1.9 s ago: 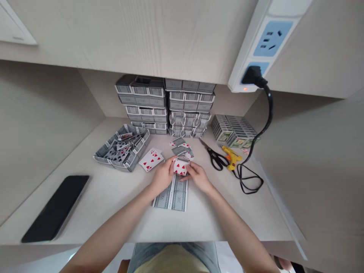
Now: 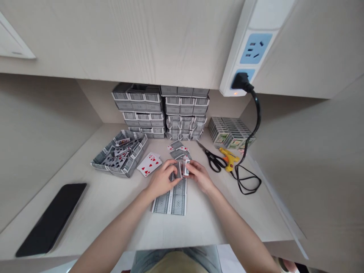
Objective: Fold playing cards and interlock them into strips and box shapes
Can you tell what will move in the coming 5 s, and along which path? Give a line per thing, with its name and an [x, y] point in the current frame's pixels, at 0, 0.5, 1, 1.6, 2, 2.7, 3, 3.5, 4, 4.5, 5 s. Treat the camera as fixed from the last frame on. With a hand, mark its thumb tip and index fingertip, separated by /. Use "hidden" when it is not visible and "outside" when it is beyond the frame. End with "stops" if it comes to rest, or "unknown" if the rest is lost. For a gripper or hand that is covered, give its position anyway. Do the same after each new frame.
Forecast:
flat panel of interlocked grey cards: [171, 193] [171, 195] [166, 198] stops
left hand: [179, 179]/[177, 177] [179, 181]/[178, 177] [178, 184]/[179, 178] [186, 183]/[183, 176] [183, 180]/[178, 180] [174, 177]/[175, 176] stops
right hand: [187, 166]/[185, 163] [181, 173]/[182, 165] [180, 175]/[180, 168] [182, 177]/[186, 162] [178, 181]/[181, 165] [183, 170]/[181, 168] [184, 171]/[184, 170] [182, 173]/[185, 174] [183, 172]/[185, 168] [185, 170]/[183, 169] [184, 170]/[183, 171]

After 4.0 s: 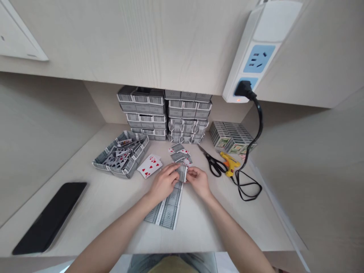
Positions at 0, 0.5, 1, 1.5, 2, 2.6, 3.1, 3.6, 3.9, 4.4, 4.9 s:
folded interlocked playing card pair: [182, 174] [180, 173] [180, 172] [182, 174] [182, 172] [181, 168] [184, 161] stops
pair of red heart playing cards: [149, 166] [149, 166] [149, 166] [149, 166] [149, 166] [149, 166] [149, 166] [155, 161] [155, 161] [178, 173] [182, 169]
left hand: [174, 179]/[179, 183] [172, 178]/[177, 181] [174, 178]/[178, 181] [176, 180]/[178, 183] [176, 179]/[183, 167] [180, 179]/[180, 165] [158, 170]/[157, 161] [157, 168]/[156, 159] [158, 167]/[154, 158] [179, 180]/[181, 169] [175, 171]/[173, 163]
right hand: [184, 175]/[185, 171] [185, 174]/[183, 172] [185, 174]/[183, 174] [184, 174]/[186, 177] [181, 177]/[180, 168] [185, 172]/[186, 173] [190, 167]/[191, 163] [183, 173]/[182, 174] [183, 173]/[182, 174] [181, 175]/[182, 176] [191, 167]/[191, 167]

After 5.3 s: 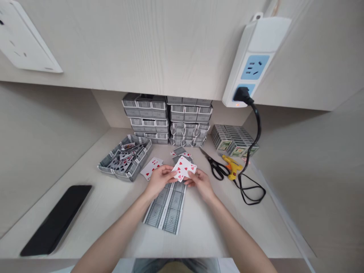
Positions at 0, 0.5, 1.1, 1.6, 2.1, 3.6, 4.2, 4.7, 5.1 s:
pair of red heart playing cards: [184, 169] [181, 176] [183, 178] [182, 179] [182, 178] [182, 179] [182, 179] [182, 181] [186, 178]
left hand: [178, 173]/[175, 170] [181, 177]/[180, 176] [180, 174]/[179, 175] [178, 173]/[178, 175] [178, 174]/[178, 176] [179, 177]/[179, 177] [180, 177]/[179, 178] [180, 177]/[179, 175] [178, 177]/[181, 174]
right hand: [189, 172]/[188, 173] [188, 174]/[187, 175] [188, 178]/[186, 176] [186, 179]/[186, 178] [186, 180]/[185, 178] [185, 181]/[184, 179] [185, 181]/[184, 179] [185, 181]/[184, 178] [189, 179]/[187, 175]

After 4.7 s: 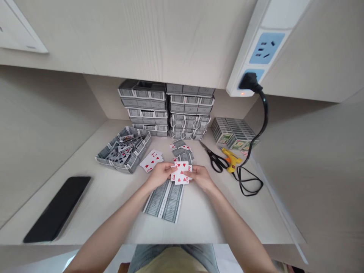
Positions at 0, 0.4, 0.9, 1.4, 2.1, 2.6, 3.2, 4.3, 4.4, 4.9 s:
left hand: [179, 168]/[178, 167] [177, 169]/[180, 166] [182, 170]/[182, 168] [181, 169]/[178, 172] [178, 166]/[172, 179] [175, 164]/[175, 177] [177, 165]/[176, 174] [179, 170]/[174, 170] [180, 171]/[176, 172] [181, 168]/[175, 168]
right hand: [184, 173]/[183, 170] [188, 171]/[186, 167] [186, 172]/[186, 170] [184, 173]/[185, 171] [182, 174]/[180, 170] [185, 170]/[184, 168] [185, 169]/[185, 167] [188, 166]/[185, 165] [188, 167]/[185, 165] [196, 159]/[188, 161]

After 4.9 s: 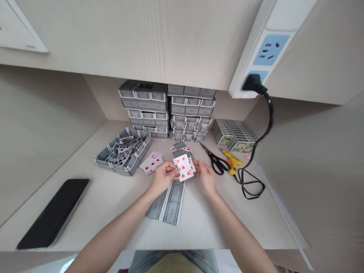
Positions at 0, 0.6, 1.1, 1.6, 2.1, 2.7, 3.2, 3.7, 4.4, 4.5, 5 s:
pair of red heart playing cards: [184, 168] [186, 172] [185, 173] [182, 170] [183, 170] [184, 173] [183, 173] [183, 174] [182, 175] [181, 175] [180, 178]
left hand: [182, 170]/[176, 171] [185, 174]/[178, 174] [185, 174]/[178, 173] [181, 172]/[175, 171] [182, 171]/[176, 170] [181, 170]/[180, 169] [181, 170]/[180, 162] [181, 169]/[180, 162] [178, 168]/[180, 165] [178, 168]/[180, 166] [176, 170]/[180, 169]
right hand: [198, 162]/[189, 163] [194, 164]/[183, 169] [191, 167]/[187, 174] [189, 169]/[182, 173] [188, 170]/[186, 176] [189, 169]/[188, 171] stops

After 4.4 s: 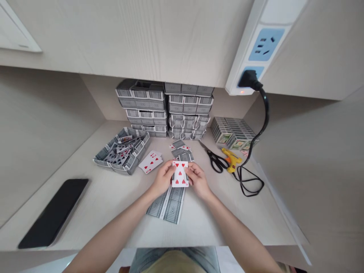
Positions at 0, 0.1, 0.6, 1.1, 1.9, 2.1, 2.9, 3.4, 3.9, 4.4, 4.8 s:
pair of red heart playing cards: [180, 174] [180, 174] [178, 177] [178, 181] [177, 184] [176, 185] [178, 169] [179, 173] [180, 166] [181, 170] [181, 170]
left hand: [177, 167]/[179, 164] [176, 167]/[179, 165] [175, 168]/[179, 168] [173, 172]/[178, 174] [179, 171]/[175, 178] [179, 170]/[176, 176] [180, 170]/[175, 170] [180, 175]/[173, 174] [177, 165]/[178, 166] [179, 168]/[179, 171] [178, 167]/[179, 168]
right hand: [186, 169]/[184, 169] [186, 169]/[184, 170] [185, 169]/[185, 169] [188, 168]/[183, 170] [182, 174]/[180, 179] [183, 175]/[181, 179] [184, 169]/[187, 172] [185, 170]/[184, 166] stops

